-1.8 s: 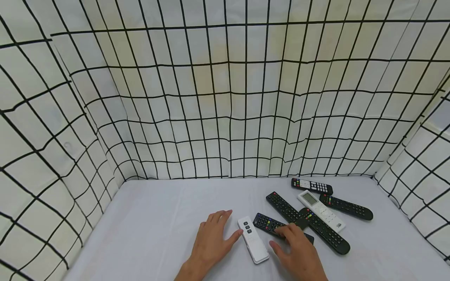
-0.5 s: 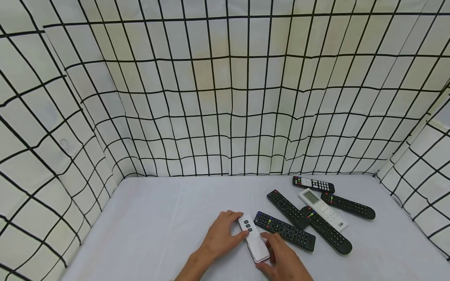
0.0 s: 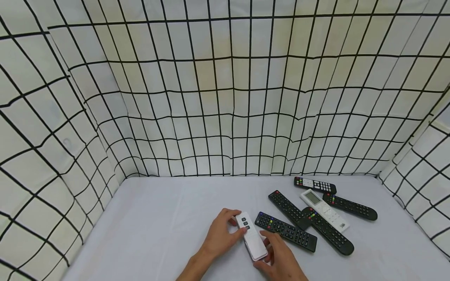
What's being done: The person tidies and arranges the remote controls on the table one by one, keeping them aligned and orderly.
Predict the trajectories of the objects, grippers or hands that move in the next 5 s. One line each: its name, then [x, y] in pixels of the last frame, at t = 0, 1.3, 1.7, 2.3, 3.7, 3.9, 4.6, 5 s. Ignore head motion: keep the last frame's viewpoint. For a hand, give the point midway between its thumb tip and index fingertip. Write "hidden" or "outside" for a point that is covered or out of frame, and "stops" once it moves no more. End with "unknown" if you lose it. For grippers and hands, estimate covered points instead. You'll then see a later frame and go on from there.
slim white three-button remote: [251, 236] [233, 232] [229, 231] [221, 230] [205, 228] [203, 227] [194, 226] [185, 224]
left hand: [235, 220] [220, 216] [216, 215] [209, 216] [193, 218] [190, 218] [184, 219] [176, 218]
right hand: [247, 246] [228, 245] [224, 243] [217, 241] [203, 239] [200, 239] [191, 237] [182, 236]

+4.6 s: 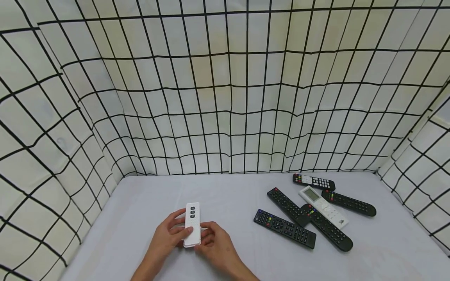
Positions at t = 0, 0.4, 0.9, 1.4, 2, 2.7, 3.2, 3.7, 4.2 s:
slim white three-button remote: [192, 224] [183, 223] [176, 222] [170, 222] [166, 223] stops
left hand: [182, 217] [174, 217] [168, 217] [161, 217] [157, 219] [153, 221] [152, 222] [151, 215] [175, 213]
right hand: [189, 236] [180, 235] [173, 234] [167, 233] [162, 235] [159, 237] [159, 237] [167, 233] [193, 229]

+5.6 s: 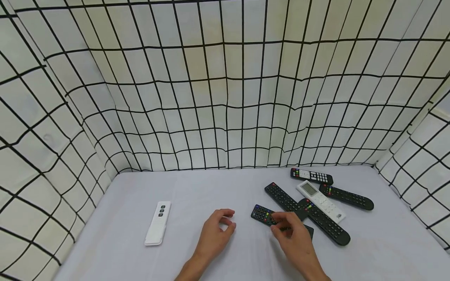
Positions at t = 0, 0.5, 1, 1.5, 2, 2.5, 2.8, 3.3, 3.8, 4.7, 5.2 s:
long black remote with blue button: [280, 221] [280, 221] [280, 221] [281, 224] [277, 224] [271, 224] [267, 221] [258, 219] [250, 217] [240, 217] [231, 216]
left hand: [226, 217] [237, 217] [243, 216] [245, 216] [244, 213] [241, 209] [240, 206] [231, 202] [227, 202] [220, 204] [214, 204]
right hand: [262, 220] [287, 224] [293, 229] [294, 233] [288, 234] [276, 240] [270, 237] [262, 236] [254, 235] [241, 235] [231, 234]

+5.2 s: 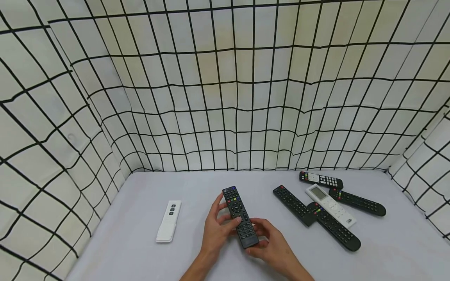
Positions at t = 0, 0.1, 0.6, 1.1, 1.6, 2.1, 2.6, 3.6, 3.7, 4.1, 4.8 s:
long black remote with blue button: [240, 216] [238, 217] [233, 216] [225, 214] [219, 215] [211, 215] [204, 216] [198, 221] stops
left hand: [223, 204] [222, 204] [217, 204] [212, 206] [206, 207] [197, 208] [192, 209] [187, 215] [187, 215] [187, 216] [202, 207]
right hand: [239, 234] [238, 234] [231, 232] [223, 231] [216, 232] [208, 233] [200, 232] [194, 236] [194, 237] [193, 237] [216, 227]

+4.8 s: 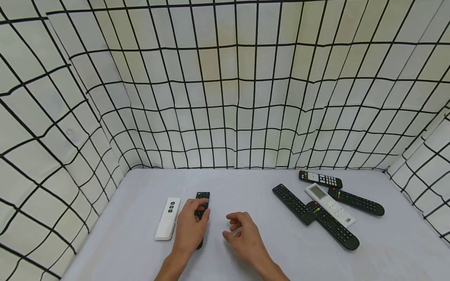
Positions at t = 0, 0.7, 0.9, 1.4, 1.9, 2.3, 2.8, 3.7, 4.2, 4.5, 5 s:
black rectangular remote with red button: [294, 204] [294, 204] [294, 204] [294, 204] [294, 203] [295, 204] [294, 206] [288, 206] [282, 209] [280, 209] [272, 212]
left hand: [201, 205] [232, 205] [237, 207] [245, 207] [253, 203] [257, 200] [263, 196] [265, 195] [263, 193] [260, 194] [254, 196]
right hand: [216, 225] [261, 213] [273, 213] [291, 214] [295, 216] [295, 218] [297, 216] [291, 218] [280, 221] [276, 222] [266, 224]

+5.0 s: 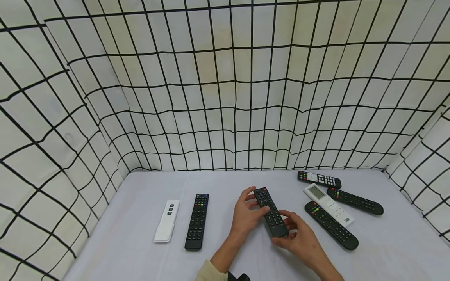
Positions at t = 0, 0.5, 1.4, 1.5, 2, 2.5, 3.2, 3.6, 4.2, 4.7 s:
black rectangular remote with red button: [270, 212] [265, 213] [254, 218] [253, 219] [248, 221] [242, 222] [234, 221] stops
left hand: [253, 197] [248, 198] [238, 203] [237, 203] [232, 205] [227, 210] [221, 211] [220, 211] [220, 212] [222, 209]
right hand: [265, 225] [260, 226] [251, 232] [250, 232] [243, 234] [237, 234] [229, 233] [228, 234] [229, 235] [235, 233]

